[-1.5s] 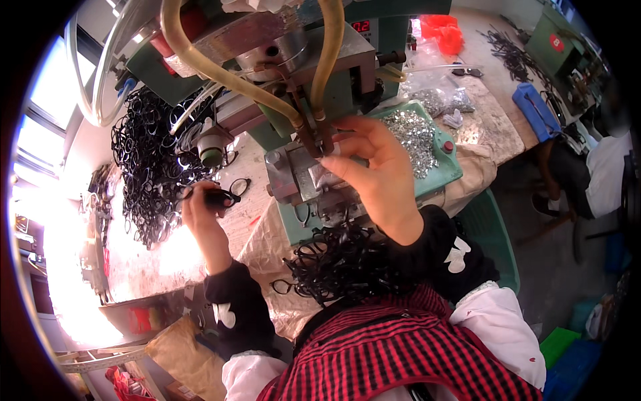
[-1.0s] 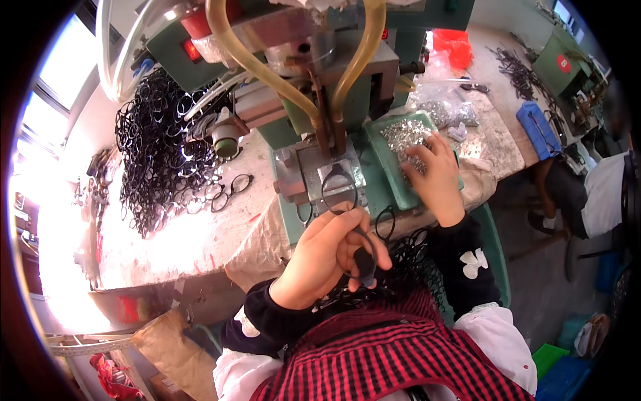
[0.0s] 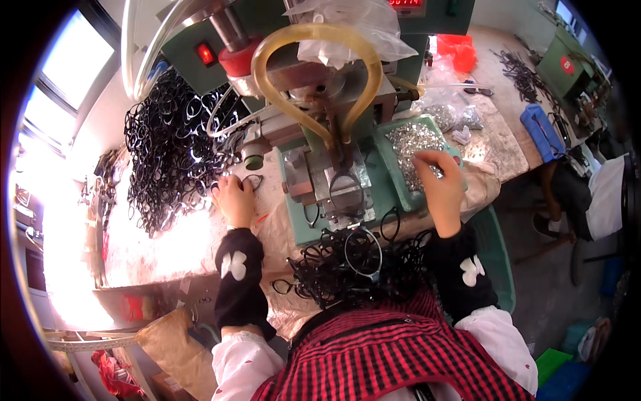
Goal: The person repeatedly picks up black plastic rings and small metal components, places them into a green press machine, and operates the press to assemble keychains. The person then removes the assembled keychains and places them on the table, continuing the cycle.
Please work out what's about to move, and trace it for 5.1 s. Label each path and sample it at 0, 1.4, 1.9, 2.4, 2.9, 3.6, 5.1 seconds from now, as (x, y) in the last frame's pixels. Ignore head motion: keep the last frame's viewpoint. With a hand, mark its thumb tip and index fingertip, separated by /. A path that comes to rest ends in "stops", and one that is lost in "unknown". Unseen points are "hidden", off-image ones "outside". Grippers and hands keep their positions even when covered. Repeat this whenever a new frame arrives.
black plastic eyeglass frame: (240, 185) (352, 219) (362, 220) (353, 223) (353, 223) hidden hidden
black plastic eyeglass frame: hidden (220, 201) (220, 201) (220, 201) (229, 205) (223, 183) (355, 223)
left hand: (243, 183)/(237, 186) (342, 242)/(362, 230) (353, 258)/(359, 240) (215, 195)/(205, 196) (221, 189)/(220, 194) (223, 198)/(231, 168) (215, 206)/(210, 215)
right hand: (419, 163)/(421, 157) (412, 167)/(418, 156) (417, 152)/(416, 146) (422, 154)/(421, 149) (420, 181)/(416, 171) (353, 173)/(353, 137) (430, 158)/(432, 156)

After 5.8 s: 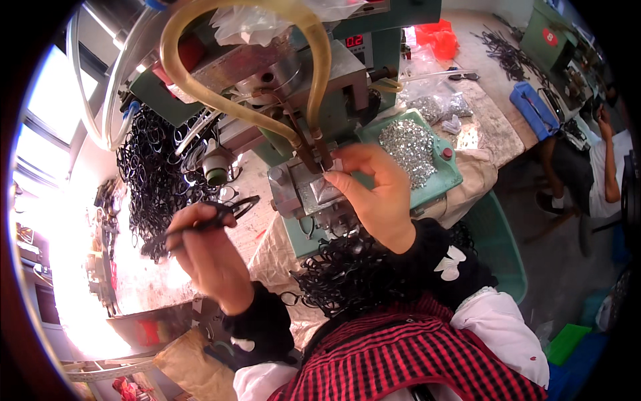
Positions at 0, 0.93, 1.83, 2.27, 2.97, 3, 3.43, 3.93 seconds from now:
black plastic eyeglass frame: (213, 220) (209, 194) (344, 232) (342, 230) (342, 230) (342, 230) (342, 230) hidden
black plastic eyeglass frame: hidden hidden hidden (201, 221) (219, 219) (221, 220) (206, 229) (287, 235)
left hand: (192, 232)/(197, 214) (212, 197)/(208, 179) (339, 249)/(360, 237) (264, 256)/(248, 244) (222, 218)/(219, 214) (223, 219)/(220, 216) (184, 220)/(181, 220) (313, 255)/(318, 244)
right hand: (332, 176)/(336, 155) (330, 175)/(340, 153) (394, 164)/(395, 160) (412, 156)/(415, 151) (433, 175)/(435, 168) (431, 175)/(432, 168) (331, 175)/(341, 147) (381, 158)/(381, 136)

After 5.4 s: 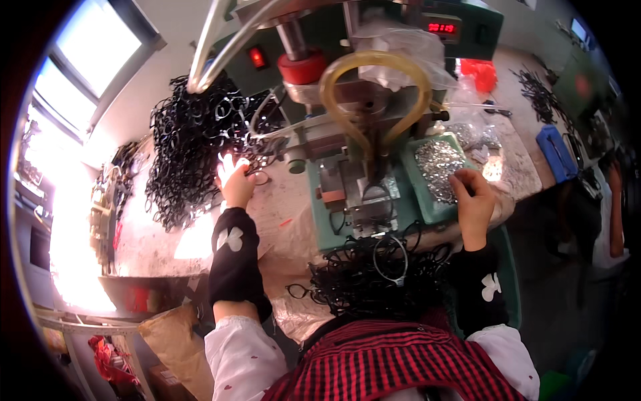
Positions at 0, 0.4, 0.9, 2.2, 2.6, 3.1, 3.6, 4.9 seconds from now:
black plastic eyeglass frame: hidden (240, 183) (269, 168) (385, 231) (385, 231) (385, 231) hidden hidden
black plastic eyeglass frame: hidden hidden hidden hidden hidden (218, 122) (190, 163) (384, 232)
left hand: (253, 177)/(248, 171) (244, 176)/(243, 179) (254, 178)/(255, 157) (232, 191)/(229, 186) (241, 157)/(238, 154) (231, 131)/(223, 134) (188, 164)/(200, 147) (237, 192)/(234, 184)
right hand: (453, 179)/(456, 173) (437, 188)/(435, 178) (379, 177)/(393, 145) (459, 176)/(460, 169) (451, 181)/(450, 175) (396, 175)/(401, 152) (381, 188)/(390, 150) (446, 162)/(446, 155)

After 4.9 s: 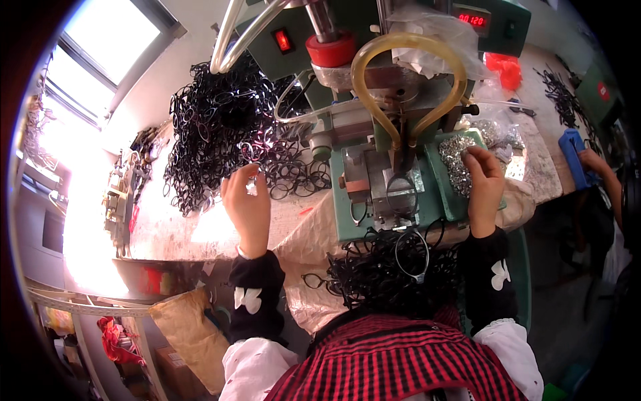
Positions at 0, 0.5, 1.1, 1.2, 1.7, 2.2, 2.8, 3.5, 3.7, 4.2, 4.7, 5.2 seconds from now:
black plastic eyeglass frame: hidden (249, 191) (264, 187) (296, 157) (410, 221) (407, 223) (407, 223) (407, 223) hidden hidden hidden hidden
black plastic eyeglass frame: hidden hidden hidden hidden hidden hidden hidden (268, 166) (282, 226) (407, 222) stops
left hand: (257, 179)/(254, 171) (244, 187)/(242, 182) (269, 190)/(269, 171) (273, 173)/(273, 146) (391, 238)/(417, 229) (309, 247)/(298, 232) (255, 149)/(255, 143) (271, 176)/(275, 166) (284, 235)/(292, 219) (393, 237)/(421, 229) (256, 217)/(251, 206) (311, 158)/(319, 148)
right hand: (470, 157)/(470, 151) (497, 206)/(501, 201) (405, 171)/(418, 146) (402, 171)/(415, 142) (464, 177)/(469, 170) (473, 172)/(476, 168) (482, 188)/(485, 180) (408, 171)/(421, 140) (409, 174)/(419, 139) (463, 175)/(468, 171) (480, 172)/(482, 168) (482, 190)/(484, 183)

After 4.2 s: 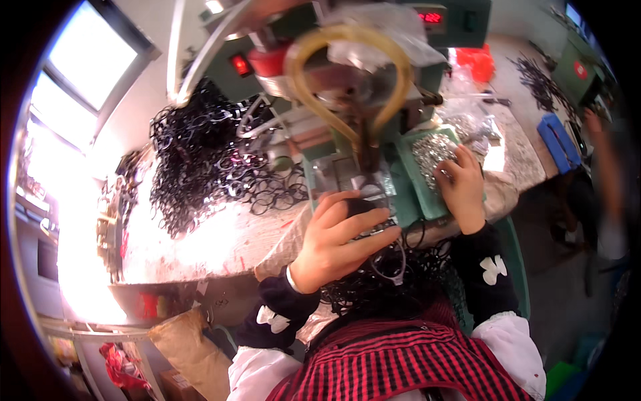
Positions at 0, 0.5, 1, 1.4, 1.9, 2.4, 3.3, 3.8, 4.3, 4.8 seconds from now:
black plastic eyeglass frame: hidden hidden hidden (265, 184) (249, 178) (254, 190) (383, 227) stops
black plastic eyeglass frame: hidden hidden hidden hidden hidden hidden hidden hidden (216, 136) (265, 202)
left hand: (370, 242)/(396, 232) (235, 233)/(229, 223) (290, 171)/(296, 160) (249, 177)/(256, 171) (255, 196)/(251, 168) (270, 199)/(275, 183) (250, 243)/(235, 233) (274, 166)/(268, 164) (219, 122)/(229, 129) (251, 194)/(261, 185)
right hand: (441, 173)/(445, 168) (457, 168)/(459, 164) (460, 186)/(462, 179) (418, 174)/(419, 166) (371, 177)/(389, 148) (388, 188)/(388, 148) (453, 169)/(455, 164) (441, 178)/(443, 172) (443, 192)/(444, 183) (384, 174)/(396, 144)

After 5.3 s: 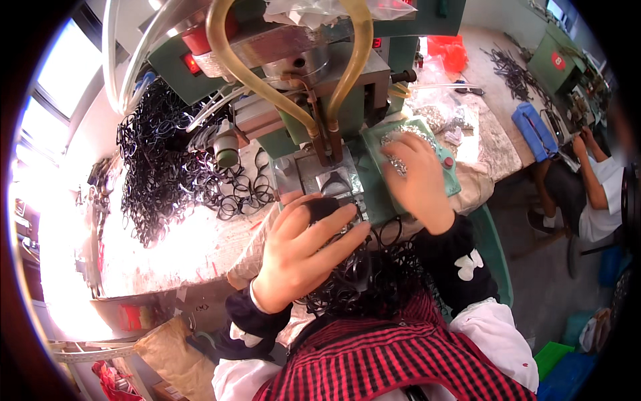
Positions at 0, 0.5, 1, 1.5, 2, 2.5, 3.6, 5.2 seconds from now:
black plastic eyeglass frame: hidden hidden hidden (201, 180) (196, 197) (265, 205) (206, 186) (345, 227)
left hand: (335, 250)/(364, 230) (337, 256)/(345, 237) (215, 204)/(222, 195) (201, 194)/(193, 182) (187, 196)/(192, 186) (275, 234)/(279, 217) (219, 180)/(210, 164) (378, 263)/(388, 288)
right hand: (392, 167)/(390, 152) (432, 156)/(433, 155) (398, 147)/(397, 138) (448, 195)/(449, 188) (345, 168)/(354, 143) (342, 166)/(343, 139) (329, 177)/(342, 140) (435, 141)/(434, 135)

